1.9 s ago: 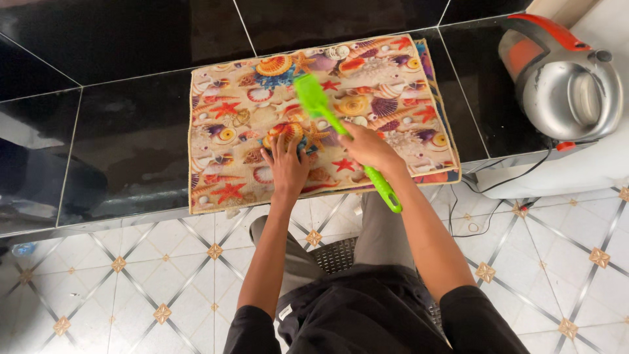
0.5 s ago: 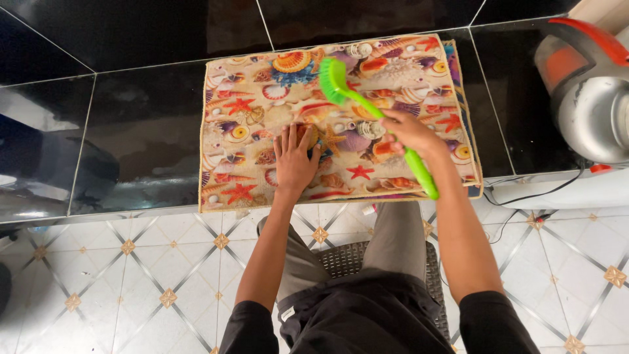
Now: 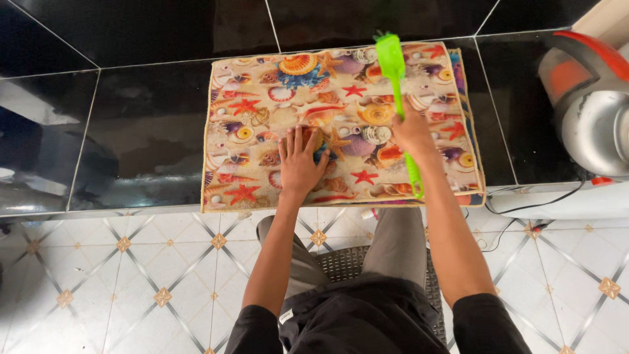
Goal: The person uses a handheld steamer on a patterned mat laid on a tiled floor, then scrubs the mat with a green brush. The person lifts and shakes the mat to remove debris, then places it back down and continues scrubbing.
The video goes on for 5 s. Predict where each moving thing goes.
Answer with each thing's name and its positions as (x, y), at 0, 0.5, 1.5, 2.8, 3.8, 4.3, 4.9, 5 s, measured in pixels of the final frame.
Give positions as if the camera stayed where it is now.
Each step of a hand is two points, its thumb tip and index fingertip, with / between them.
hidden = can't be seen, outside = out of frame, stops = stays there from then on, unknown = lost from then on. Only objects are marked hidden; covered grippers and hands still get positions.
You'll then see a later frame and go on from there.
green scrub brush: (401, 115) (340, 131) (373, 160) (435, 200) (402, 151) (452, 128) (539, 123) (549, 124)
left hand: (327, 152)/(313, 128) (329, 153)/(313, 130) (328, 153)/(312, 130) (301, 147)/(300, 134) (230, 156)/(203, 139) (300, 146)/(288, 126) (427, 152)/(426, 127) (438, 155)/(438, 129)
right hand: (393, 112)/(402, 88) (344, 133)/(338, 119) (370, 165)/(366, 146) (412, 192)/(408, 169) (402, 149)/(413, 128) (435, 137)/(445, 116) (474, 151)/(489, 129) (479, 151)/(495, 131)

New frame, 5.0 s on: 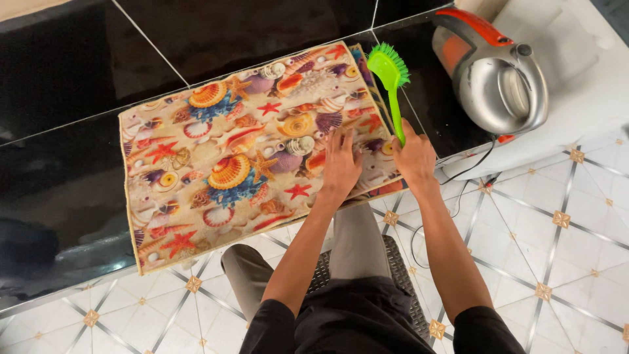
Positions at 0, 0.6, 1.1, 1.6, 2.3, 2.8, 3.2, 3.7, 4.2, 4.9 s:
green scrub brush: (398, 121) (413, 119) (424, 115) (409, 128) stops
seashell-patterned mat: (255, 149) (255, 149) (255, 149) (257, 151) (256, 152) (251, 152) (248, 158) (240, 160) (207, 151) (189, 126)
left hand: (359, 152)/(351, 128) (365, 152)/(359, 130) (371, 158)/(364, 136) (385, 185)/(377, 152) (327, 170)/(336, 155) (334, 180)/(346, 168) (322, 181)/(334, 168) (273, 165)/(235, 144) (210, 170)/(191, 133) (184, 161)/(164, 137)
right hand: (394, 139)/(402, 117) (409, 135)/(415, 114) (417, 130)/(427, 110) (372, 133)/(378, 121) (361, 101)/(357, 90) (340, 129)/(331, 120) (350, 104)/(338, 100) (267, 130)/(260, 117) (236, 127)/(246, 79) (222, 121)/(210, 107)

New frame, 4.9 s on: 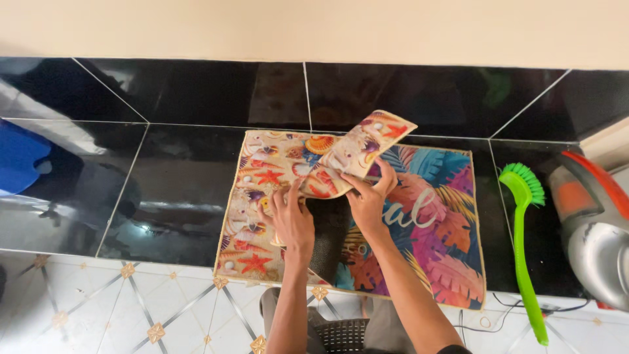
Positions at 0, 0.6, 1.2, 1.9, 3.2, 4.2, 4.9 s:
seashell-patterned mat: (314, 177) (238, 215) (16, 324) outside outside outside outside
left hand: (301, 205)/(297, 182) (207, 260)/(171, 234) outside outside outside outside outside
right hand: (349, 188)/(348, 176) (233, 230)/(225, 219) outside outside outside outside outside

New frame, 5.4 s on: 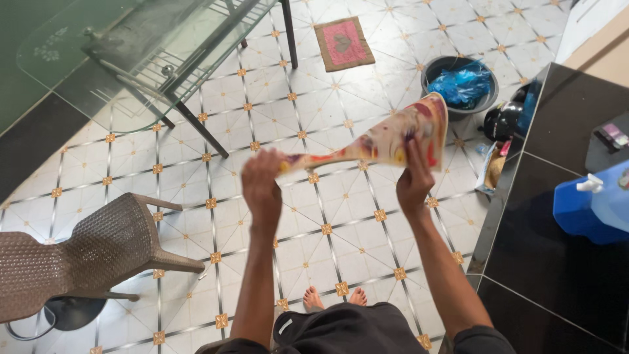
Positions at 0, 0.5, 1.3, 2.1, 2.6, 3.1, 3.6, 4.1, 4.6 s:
seashell-patterned mat: (364, 148) (321, 257) (328, 208) (310, 145) (322, 218) (307, 135) (316, 181) (308, 227) (313, 163)
left hand: (270, 177)/(281, 161) (277, 228)/(283, 226) (276, 210)/(280, 209) (275, 219)/(283, 216) (257, 189)/(263, 181) (261, 201)/(271, 193) (232, 161)/(235, 142) (263, 220)/(272, 214) (227, 162)/(236, 144)
right hand: (402, 163)/(395, 149) (367, 224)/(366, 221) (367, 197)/(361, 193) (367, 206)/(363, 205) (355, 156)/(350, 154) (370, 186)/(360, 185) (367, 126)/(358, 108) (366, 204)/(362, 204) (357, 107)/(347, 100)

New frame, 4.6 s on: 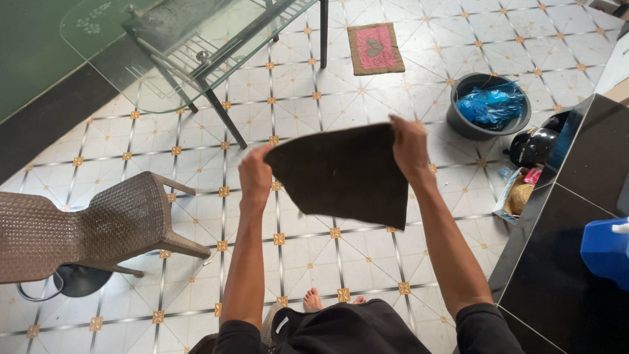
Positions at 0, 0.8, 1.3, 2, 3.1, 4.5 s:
seashell-patterned mat: (344, 175) (336, 242) (350, 135) (348, 232) (342, 230) (335, 188)
left hand: (258, 163)/(269, 145) (280, 208)/(286, 204) (257, 165)/(266, 148) (281, 187)/(290, 181) (276, 185)/(283, 179) (268, 152)/(277, 145)
right hand: (398, 124)/(389, 116) (393, 186)/(386, 182) (428, 146)/(426, 132) (391, 171)/(386, 166) (385, 170)/(381, 168) (388, 142)/(387, 133)

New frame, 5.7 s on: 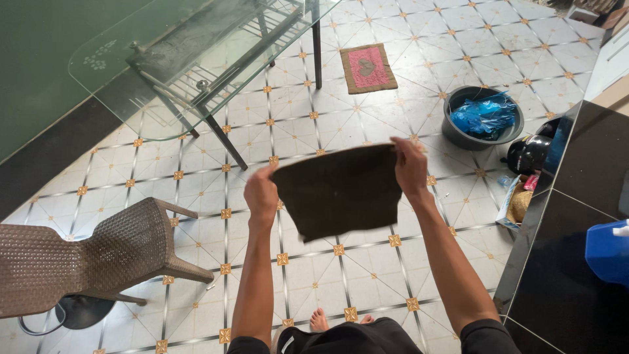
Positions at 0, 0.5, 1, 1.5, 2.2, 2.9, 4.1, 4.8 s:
seashell-patterned mat: (339, 190) (322, 247) (342, 237) (331, 133) (348, 230) (332, 239) (479, 215) (591, 325)
left hand: (266, 180)/(274, 165) (292, 251)/(295, 246) (276, 206)/(279, 202) (269, 189)/(283, 175) (274, 185)/(283, 178) (293, 232)/(297, 228) (428, 225)/(437, 215) (536, 287)/(542, 281)
right hand: (399, 148)/(392, 140) (379, 253)/(374, 254) (375, 187)/(368, 182) (396, 162)/(386, 149) (384, 162)/(382, 152) (388, 211)/(383, 212) (559, 231)/(557, 218) outside

